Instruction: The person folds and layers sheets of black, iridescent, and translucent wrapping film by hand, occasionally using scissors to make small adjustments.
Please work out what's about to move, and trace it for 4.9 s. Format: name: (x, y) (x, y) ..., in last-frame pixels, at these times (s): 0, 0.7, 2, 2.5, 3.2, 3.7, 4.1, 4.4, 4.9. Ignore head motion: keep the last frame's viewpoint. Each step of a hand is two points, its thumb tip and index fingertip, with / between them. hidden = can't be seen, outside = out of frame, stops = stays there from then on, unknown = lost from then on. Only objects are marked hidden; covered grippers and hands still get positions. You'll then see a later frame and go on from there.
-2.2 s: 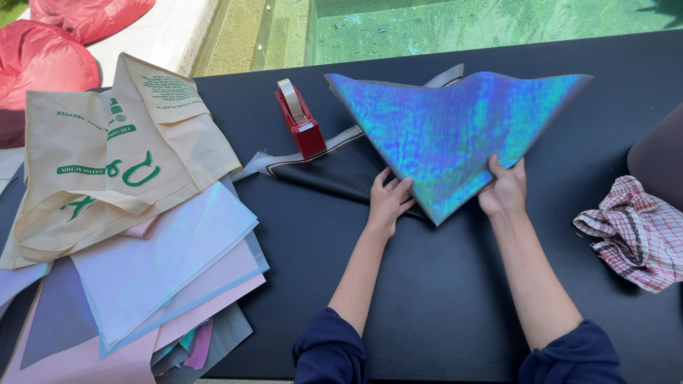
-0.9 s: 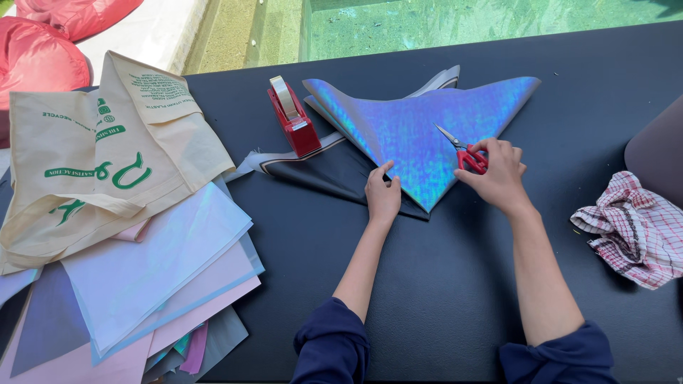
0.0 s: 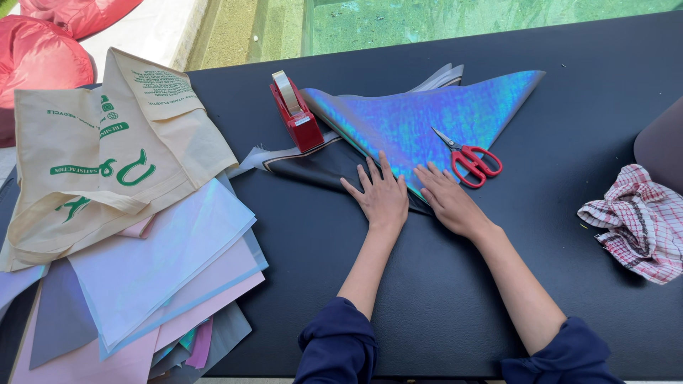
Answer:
blue-purple iridescent folded film: (422, 130) (430, 132) outside stops
translucent pale blue film sheet: (213, 284) (213, 284) (213, 284) (213, 284) (185, 301) (143, 332) (105, 377) stops
white pearlescent film sheet: (158, 254) (158, 254) (158, 254) (158, 254) (158, 254) (156, 255) (155, 260) (148, 262) (160, 282)
left hand: (399, 177)/(381, 155) (394, 180)/(374, 157) (319, 230)/(303, 211) (181, 305)/(145, 299) (95, 354)/(82, 355) (83, 350)/(106, 338) (79, 333)/(103, 332) (72, 345)/(98, 346) (68, 360)/(91, 355)
right hand: (421, 190)/(410, 174) (424, 202)/(416, 188) (367, 212)/(354, 216) (215, 302)/(195, 297) (168, 292)/(161, 298) (187, 310)/(183, 298) (166, 300)/(157, 268) (177, 234)/(176, 236) (169, 227)/(165, 227)

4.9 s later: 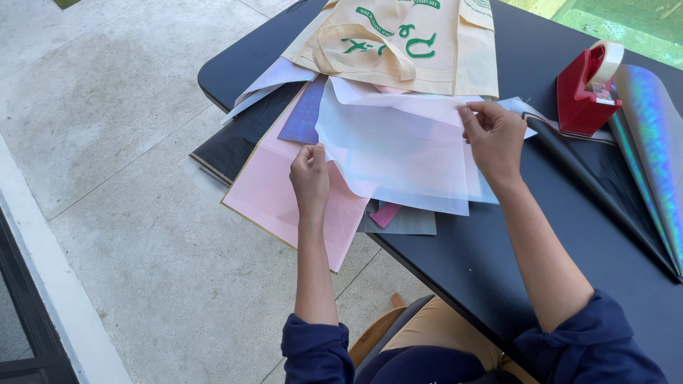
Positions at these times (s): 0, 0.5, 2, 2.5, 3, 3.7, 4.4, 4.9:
translucent pale blue film sheet: (475, 181) hidden (459, 260) (489, 231) (580, 238) outside outside outside
white pearlescent film sheet: (397, 147) (414, 136) (423, 121) stops
left hand: (319, 150)/(327, 159) (360, 148)/(351, 133) (426, 229)/(423, 227) (456, 171)/(456, 175) (445, 129)/(451, 161) outside outside outside
right hand: (467, 109)/(462, 106) (431, 205)/(432, 166) (422, 150)/(418, 137) (453, 171)/(440, 152) (541, 195)/(505, 193) outside outside outside

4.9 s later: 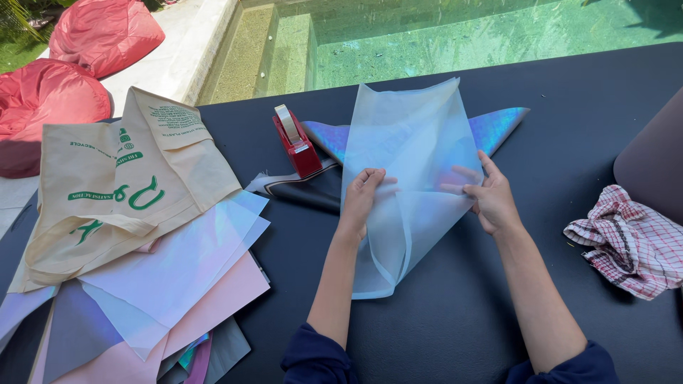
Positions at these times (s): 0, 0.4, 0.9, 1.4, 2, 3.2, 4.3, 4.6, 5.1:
translucent pale blue film sheet: (408, 181) (401, 198) (414, 188) (418, 204) (416, 204) (421, 222) (412, 245) stops
left hand: (385, 171)/(387, 180) (283, 179)/(288, 187) (271, 216)/(275, 208) (277, 217)/(301, 212) (414, 225)/(416, 203) (451, 267)/(454, 244) (384, 308)/(396, 282) (382, 308)/(404, 289) (361, 297)/(383, 286)
right hand: (463, 189)/(479, 152) (523, 187)/(520, 164) (552, 190)/(543, 182) (561, 198)/(548, 187) (565, 200)/(535, 206) (569, 159)/(570, 147) (453, 176)/(459, 179) (448, 178)/(459, 185) (442, 172)/(454, 180)

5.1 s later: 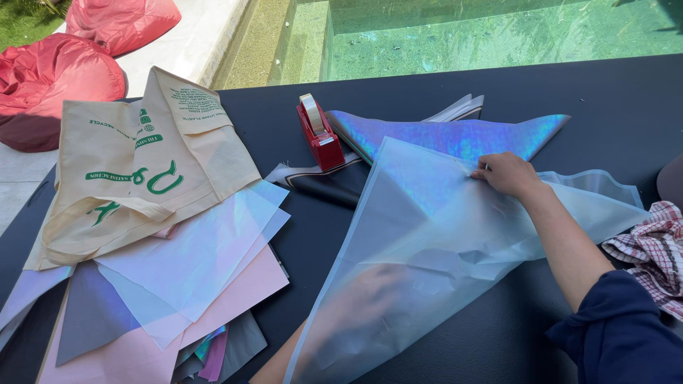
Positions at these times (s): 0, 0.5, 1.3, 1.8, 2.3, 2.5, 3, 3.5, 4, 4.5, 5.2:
translucent pale blue film sheet: (443, 240) (439, 237) (436, 237) (434, 231) (454, 229) (454, 232) (460, 235) (453, 238) (450, 236) (454, 234) (457, 231)
left hand: (395, 294)/(417, 285) (342, 215)/(358, 212) (357, 237)/(361, 219) (364, 220)/(360, 198) (427, 220)/(412, 189) stops
right hand: (475, 170)/(486, 180) (478, 172)/(484, 175) (474, 165)/(481, 169) (470, 165)/(480, 169) (464, 163)/(481, 166) (464, 164)/(481, 167) (476, 157)/(483, 157) (673, 200)/(655, 216) (634, 178)/(668, 176) (624, 197)/(629, 174) (641, 172)/(664, 174)

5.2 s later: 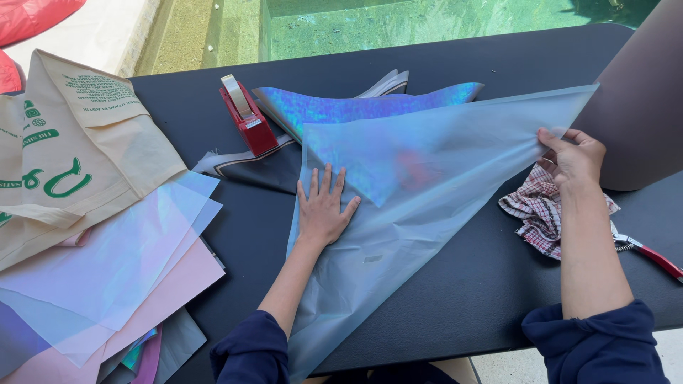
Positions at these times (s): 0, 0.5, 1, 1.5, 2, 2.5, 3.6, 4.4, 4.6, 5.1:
translucent pale blue film sheet: (390, 203) (388, 205) (387, 205) (387, 205) (379, 193) (370, 194) (372, 190) (369, 203) (380, 196) (391, 169)
left hand: (358, 198)/(343, 167) (358, 198)/(343, 167) (358, 197)/(342, 171) (357, 197)/(342, 170) (379, 207)/(388, 188) (410, 283)/(410, 241) (397, 260)/(410, 234) (375, 232)/(394, 229) (366, 226)/(383, 226) (331, 226)/(321, 233)
right hand: (537, 132)/(554, 132) (522, 146)/(526, 146) (457, 201)/(484, 189) (436, 235)/(472, 202) (425, 223)/(472, 192) (429, 210)/(472, 183) (423, 249)/(406, 236) (436, 221)/(430, 226) (452, 202)/(442, 208) (464, 197)/(460, 200)

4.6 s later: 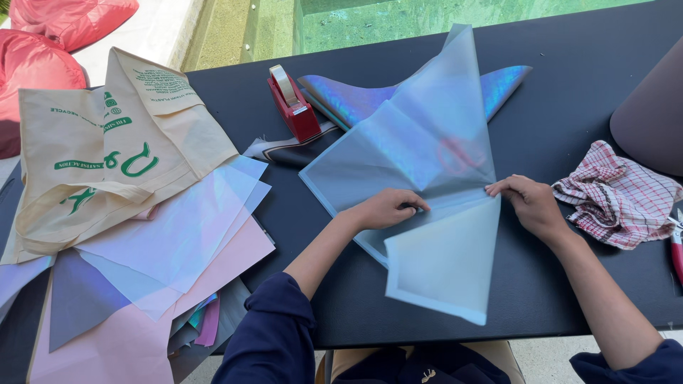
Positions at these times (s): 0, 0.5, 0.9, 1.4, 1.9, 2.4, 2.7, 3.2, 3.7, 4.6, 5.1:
translucent pale blue film sheet: (427, 181) (440, 154) (441, 164) (460, 167) (460, 168) (458, 169) (457, 170) (454, 169) (449, 166) (469, 143) (470, 94)
left hand: (413, 210)/(430, 211) (381, 207)/(369, 216) (384, 210)/(379, 217) (368, 216)/(354, 224) (362, 209)/(351, 207) (349, 214)/(346, 210) (347, 220)/(346, 213) (344, 218)/(341, 212) (487, 219)/(489, 188) (474, 210)/(476, 200) (460, 160)/(432, 149)
right hand: (502, 189)/(491, 195) (516, 183)/(511, 187) (513, 168)/(513, 180) (531, 163)/(527, 174) (528, 169)/(519, 152) (524, 164)/(514, 150) (525, 165)/(512, 151) (532, 169)/(513, 151) (532, 169)/(514, 152) (519, 125)/(516, 126) (504, 116)/(506, 116)

